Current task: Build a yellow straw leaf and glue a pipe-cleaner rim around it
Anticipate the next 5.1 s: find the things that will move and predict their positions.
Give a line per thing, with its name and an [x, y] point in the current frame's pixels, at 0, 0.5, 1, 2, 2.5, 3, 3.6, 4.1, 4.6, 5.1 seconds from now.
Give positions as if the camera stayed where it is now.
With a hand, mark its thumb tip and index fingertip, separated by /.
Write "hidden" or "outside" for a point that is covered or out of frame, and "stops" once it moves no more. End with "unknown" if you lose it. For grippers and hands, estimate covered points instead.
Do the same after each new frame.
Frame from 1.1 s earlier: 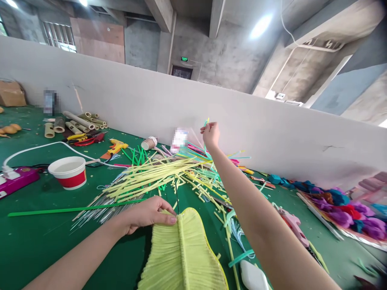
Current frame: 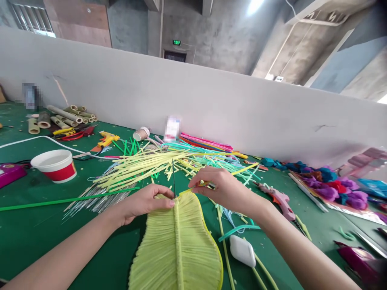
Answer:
yellow pipe cleaner: [223, 177] [221, 177] [224, 176] [229, 181] [224, 180] [229, 180] [228, 171] [232, 172] [236, 180] [241, 199]
left hand: [177, 202]/[175, 199] [180, 199]/[172, 206] [181, 203]/[176, 205] [181, 215]/[178, 208] [181, 215]/[177, 210] [181, 209]/[175, 205] [184, 209]/[179, 212] [184, 213]/[178, 217] [184, 212]/[177, 217] [185, 212]/[176, 214]
right hand: [194, 189]/[191, 191] [191, 190]/[188, 194] [188, 190]/[187, 192] [192, 198]/[192, 201] [191, 198]/[191, 202] [202, 193]/[196, 192] [199, 190]/[197, 197] [201, 189]/[195, 191] [205, 185]/[201, 188] [209, 196]/[205, 199]

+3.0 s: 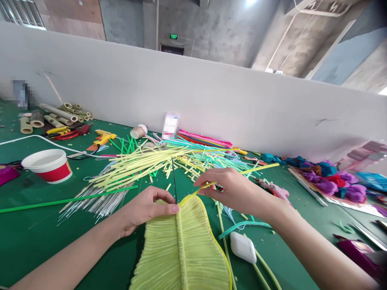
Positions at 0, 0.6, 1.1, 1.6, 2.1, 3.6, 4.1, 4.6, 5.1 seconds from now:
yellow straw leaf: [181, 251] [182, 252] [182, 253] [182, 253] [182, 253] [177, 254] [175, 256] [170, 259] [170, 259]
yellow pipe cleaner: [229, 177] [228, 167] [232, 169] [236, 176] [241, 196] [233, 220] [230, 222] [227, 225] [228, 229]
left hand: [180, 207]/[174, 204] [182, 208]/[177, 210] [183, 212]/[177, 215] [182, 211]/[176, 215] [184, 210]/[175, 212] [180, 199]/[174, 206] [181, 202]/[173, 208] [182, 203]/[173, 212] [182, 203]/[173, 214]
right hand: [201, 190]/[195, 190] [198, 188]/[196, 195] [200, 187]/[194, 189] [204, 183]/[200, 186] [208, 194]/[204, 196] [205, 212]/[194, 205] [204, 214]/[192, 208] [200, 219]/[188, 211] [201, 222]/[187, 214]

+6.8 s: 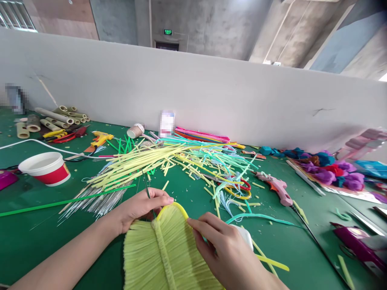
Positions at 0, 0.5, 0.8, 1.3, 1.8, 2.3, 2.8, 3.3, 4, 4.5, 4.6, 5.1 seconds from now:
yellow straw leaf: [164, 254] [164, 255] [164, 255] [164, 255] [164, 256] [164, 257] [164, 257] [165, 257] [166, 256] [168, 259] stops
yellow pipe cleaner: [213, 241] [214, 242] [217, 243] [213, 248] [212, 251] [213, 251] [213, 255] [213, 255] [209, 247] [210, 243] stops
left hand: [175, 198]/[168, 208] [175, 203]/[172, 209] [175, 202]/[173, 206] [175, 202]/[173, 206] [175, 202]/[172, 205] [175, 201]/[173, 206] [175, 202]/[172, 206] [174, 202]/[172, 205] [157, 196]/[148, 173] [184, 233]/[193, 230] stops
right hand: [200, 230]/[185, 225] [200, 230]/[185, 222] [210, 235]/[191, 223] [205, 241]/[186, 229] [207, 245]/[188, 228] [220, 252]/[202, 237] [217, 255]/[203, 248] [216, 255]/[201, 251] [209, 247]/[196, 247] [212, 244]/[198, 241] [215, 242]/[201, 242] [214, 241]/[203, 244]

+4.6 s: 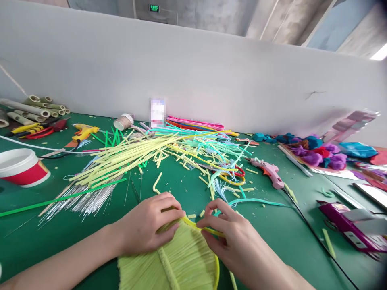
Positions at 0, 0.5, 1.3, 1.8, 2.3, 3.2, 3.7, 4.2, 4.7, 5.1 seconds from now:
yellow straw leaf: [162, 253] [162, 254] [163, 255] [164, 256] [167, 256] [171, 254] stops
yellow pipe cleaner: [207, 229] [207, 230] [208, 230] [208, 232] [209, 232] [210, 231] [210, 231] [211, 233] [213, 235] [212, 236]
left hand: [177, 224]/[188, 220] [176, 225]/[187, 219] [176, 229]/[190, 219] [175, 229]/[189, 220] [180, 247]/[199, 224] [184, 257]/[196, 229] [187, 255]/[197, 222] [192, 268]/[204, 228] [193, 268]/[205, 229] [194, 265]/[205, 228]
right hand: [210, 230]/[196, 232] [210, 230]/[198, 233] [209, 228]/[198, 233] [217, 232]/[208, 237] [218, 230]/[208, 237] [219, 230]/[207, 234] [220, 232]/[209, 234] [223, 235]/[212, 238] [237, 252]/[223, 240] [231, 257]/[217, 246]

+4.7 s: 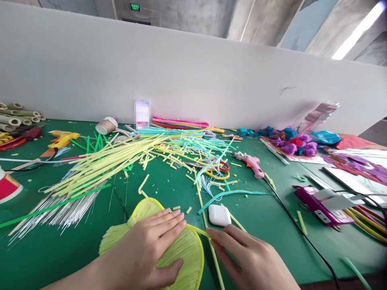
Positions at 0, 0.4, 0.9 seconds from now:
right hand: [218, 242]/[206, 233] [213, 248]/[200, 240] [211, 249]/[198, 238]

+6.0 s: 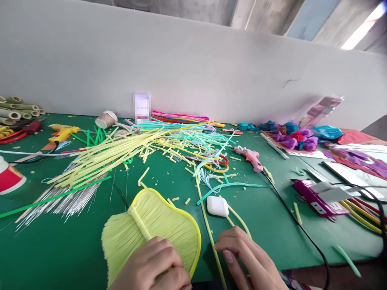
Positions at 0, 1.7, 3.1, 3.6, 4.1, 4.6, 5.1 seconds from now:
right hand: [227, 255]/[218, 255] outside/[195, 265] unknown

